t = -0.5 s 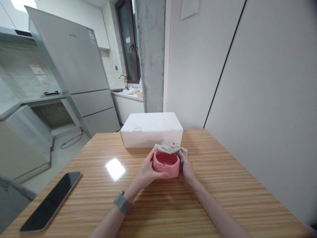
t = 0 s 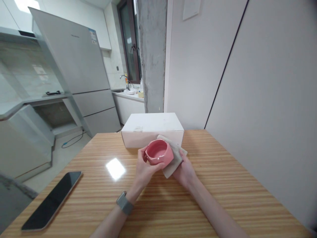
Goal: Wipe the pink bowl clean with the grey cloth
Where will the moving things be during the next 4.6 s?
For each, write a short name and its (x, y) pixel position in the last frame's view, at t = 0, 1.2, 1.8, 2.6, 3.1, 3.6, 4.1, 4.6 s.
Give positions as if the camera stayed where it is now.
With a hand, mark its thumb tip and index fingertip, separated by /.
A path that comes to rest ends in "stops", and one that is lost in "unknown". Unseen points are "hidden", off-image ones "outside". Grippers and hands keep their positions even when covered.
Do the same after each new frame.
pink bowl: (159, 154) (161, 155) (163, 158) (170, 161) (198, 155) (217, 159) stops
grey cloth: (175, 157) (172, 153) (181, 173) (222, 199) (233, 203) (246, 204) stops
left hand: (165, 164)/(151, 147) (162, 157)/(158, 153) (170, 170)/(154, 144) (177, 174)/(162, 149) (206, 170)/(192, 144) (224, 175)/(216, 150) (224, 176)/(216, 150) (196, 170)/(197, 154)
right hand: (178, 149)/(168, 147) (172, 156)/(165, 153) (187, 159)/(179, 152) (237, 197)/(231, 170) (256, 220)/(231, 180) (270, 218)/(241, 181) (275, 219)/(243, 181) (251, 187)/(240, 175)

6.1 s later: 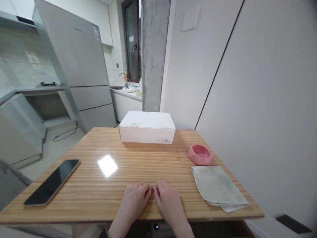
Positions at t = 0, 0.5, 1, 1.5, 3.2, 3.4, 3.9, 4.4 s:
pink bowl: (200, 155) (200, 155) (200, 155) (200, 155) (131, 143) (129, 143) (122, 145) (114, 147)
left hand: (149, 186)/(147, 195) (148, 186)/(147, 194) (148, 186)/(147, 194) (148, 187)/(148, 194) (138, 146)/(128, 134) unknown
right hand: (157, 188)/(156, 194) (156, 188)/(156, 194) (156, 188)/(156, 194) (157, 188)/(156, 194) (158, 186)/(157, 194) (174, 177)/(173, 185) (222, 173)/(229, 172) (222, 171)/(222, 171)

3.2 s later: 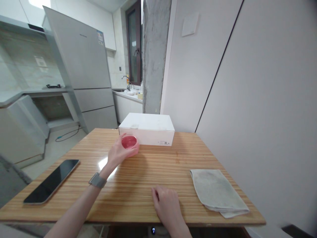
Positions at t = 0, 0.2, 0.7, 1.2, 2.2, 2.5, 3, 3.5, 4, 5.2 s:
pink bowl: (130, 144) (128, 145) (120, 146) (112, 148) (112, 148) (112, 148) (112, 148) (112, 148) (112, 148) (118, 146)
grey cloth: (217, 191) (217, 191) (217, 191) (215, 190) (87, 189) (88, 184) stops
right hand: (155, 188)/(154, 197) (171, 179)/(170, 188) (221, 177)/(229, 176) (220, 174)/(221, 175) (183, 180)/(182, 184) (180, 179)/(180, 185) (163, 184)/(164, 192) stops

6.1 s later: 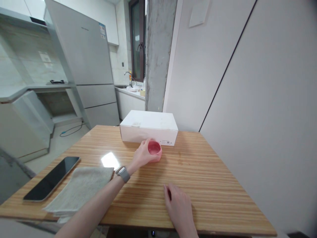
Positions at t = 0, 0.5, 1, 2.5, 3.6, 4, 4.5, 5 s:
pink bowl: (139, 149) (152, 151) (152, 151) (159, 157) (155, 160) (161, 154) (157, 156) (152, 158)
grey cloth: (80, 189) (80, 189) (142, 178) (166, 139) (160, 150) (169, 152) (166, 152) (160, 151)
right hand: (166, 186)/(166, 196) (167, 187)/(168, 198) (173, 184)/(158, 190) (173, 148)/(166, 146) (161, 159)/(156, 164) (171, 149)/(166, 149) (168, 150)/(164, 150) (159, 157)/(157, 161)

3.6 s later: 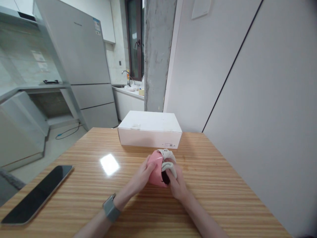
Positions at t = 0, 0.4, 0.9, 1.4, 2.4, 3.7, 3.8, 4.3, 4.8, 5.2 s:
pink bowl: (158, 169) (165, 161) (162, 164) (156, 167) (160, 165) (158, 160) (159, 163) (162, 159) (158, 157) (159, 158)
grey cloth: (169, 165) (177, 164) (173, 164) (167, 165) (172, 170) (169, 159) (169, 160) (169, 170) (169, 166) (170, 166)
left hand: (157, 160)/(160, 154) (161, 165)/(161, 154) (160, 166)/(163, 157) (152, 156)/(157, 160) (163, 173)/(158, 150) (156, 160)/(153, 148) (157, 162)/(154, 150) (159, 164)/(156, 148) (163, 170)/(152, 144) (159, 162)/(150, 143)
right hand: (166, 168)/(161, 173) (176, 155)/(171, 155) (173, 156)/(169, 155) (164, 165)/(161, 169) (169, 155)/(163, 157) (172, 152)/(164, 151) (171, 152)/(164, 151) (172, 154)/(165, 153) stops

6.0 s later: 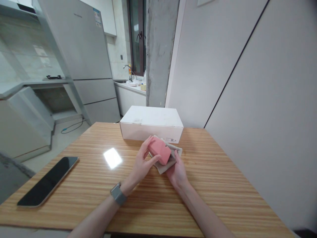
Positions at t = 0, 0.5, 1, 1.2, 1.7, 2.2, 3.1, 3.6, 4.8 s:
pink bowl: (159, 150) (159, 151) (160, 155) (158, 151) (154, 146) (174, 150) (209, 157) stops
grey cloth: (170, 159) (170, 157) (173, 150) (170, 147) (204, 182) (225, 203) (235, 203) stops
left hand: (161, 156)/(153, 137) (165, 164)/(155, 139) (160, 160)/(154, 142) (163, 162)/(152, 139) (154, 148)/(152, 142) unknown
right hand: (174, 148)/(167, 146) (174, 149)/(167, 146) (176, 148)/(169, 145) (173, 152)/(170, 143) (212, 168)/(195, 168) (234, 189)/(232, 180) (245, 186)/(242, 180) (161, 192)/(161, 201) (162, 195)/(162, 203)

